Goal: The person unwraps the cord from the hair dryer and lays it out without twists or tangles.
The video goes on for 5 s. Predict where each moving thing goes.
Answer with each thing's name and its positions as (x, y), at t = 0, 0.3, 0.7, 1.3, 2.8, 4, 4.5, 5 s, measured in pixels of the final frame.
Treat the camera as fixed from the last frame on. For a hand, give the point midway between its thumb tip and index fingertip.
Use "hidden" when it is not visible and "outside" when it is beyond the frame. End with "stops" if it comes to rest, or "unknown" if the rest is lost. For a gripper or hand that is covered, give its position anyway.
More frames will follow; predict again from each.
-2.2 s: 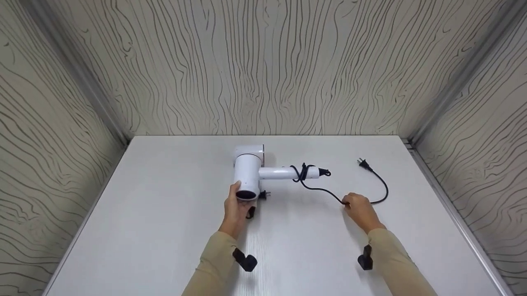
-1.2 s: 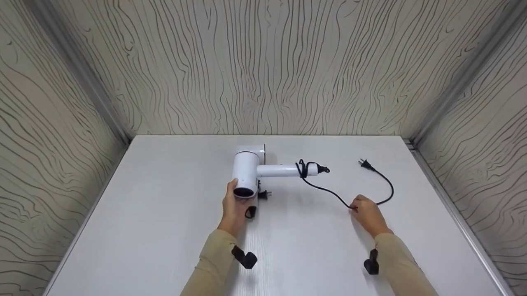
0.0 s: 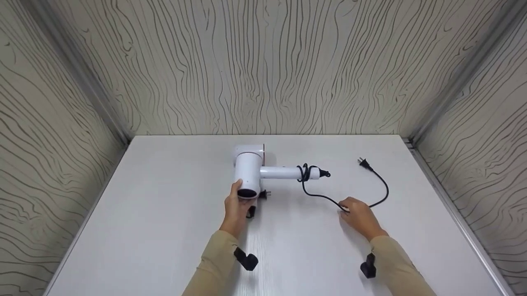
right hand: (346, 215) (341, 213) (334, 206) (323, 204) (325, 206) (335, 194) (338, 193) (339, 196)

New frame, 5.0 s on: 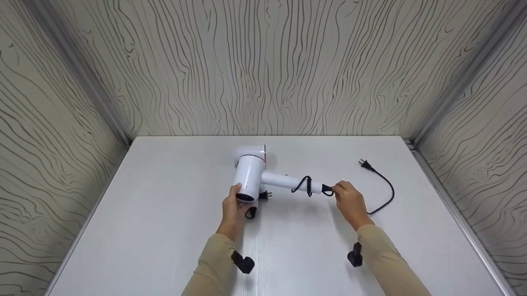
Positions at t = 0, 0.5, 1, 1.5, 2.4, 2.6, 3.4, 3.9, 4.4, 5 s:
white hair dryer with black cord: (263, 178) (262, 176) (260, 173) (260, 170) stops
left hand: (248, 191) (247, 190) (246, 187) stops
right hand: (341, 197) (338, 204) (335, 210) (336, 217) (337, 218) (337, 218) (331, 216) (326, 211) (322, 202) (317, 199)

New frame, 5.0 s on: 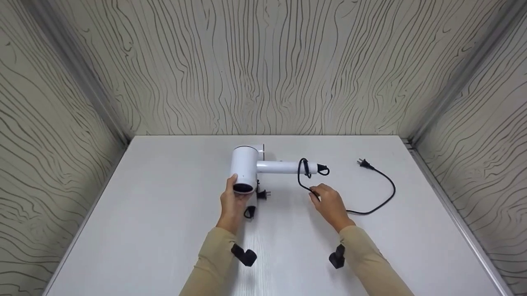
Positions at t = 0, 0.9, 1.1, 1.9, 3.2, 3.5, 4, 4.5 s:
left hand: (244, 183) (243, 184) (243, 184) (243, 185) (239, 186) (238, 185) (236, 182) (233, 179)
right hand: (316, 199) (319, 199) (321, 198) (330, 191) (342, 193) (341, 199) (340, 212) (342, 216)

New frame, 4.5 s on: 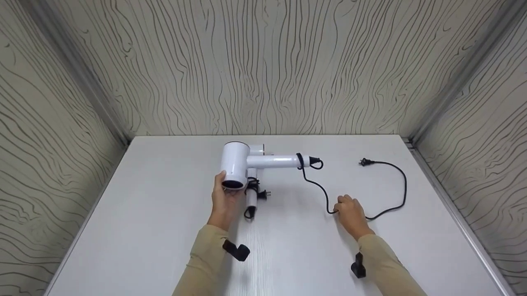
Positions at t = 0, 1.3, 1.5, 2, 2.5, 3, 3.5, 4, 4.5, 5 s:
right hand: (343, 216) (341, 221) (339, 219) (339, 212) (338, 198) (332, 190) (326, 194) (325, 200) (327, 196) (329, 191)

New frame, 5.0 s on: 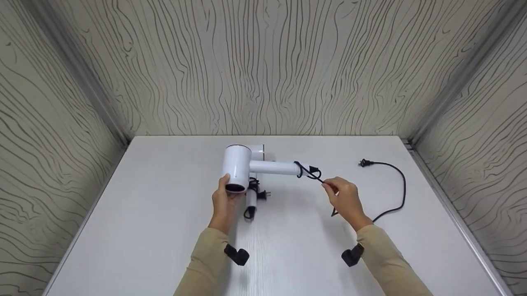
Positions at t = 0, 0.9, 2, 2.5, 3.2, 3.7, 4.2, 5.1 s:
right hand: (329, 192) (333, 185) (335, 191) (333, 196) (329, 209) (327, 212) (324, 215) (321, 216)

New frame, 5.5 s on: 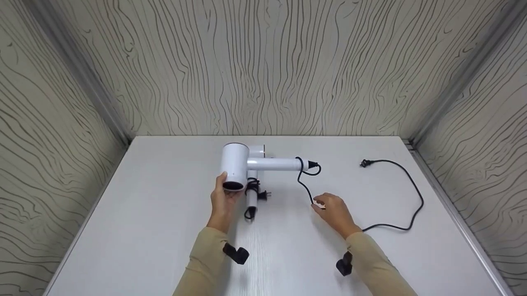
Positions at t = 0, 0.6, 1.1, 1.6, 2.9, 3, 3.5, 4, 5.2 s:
right hand: (319, 210) (314, 202) (315, 201) (318, 198) (331, 188) (332, 187) (332, 187) (331, 190) (321, 211)

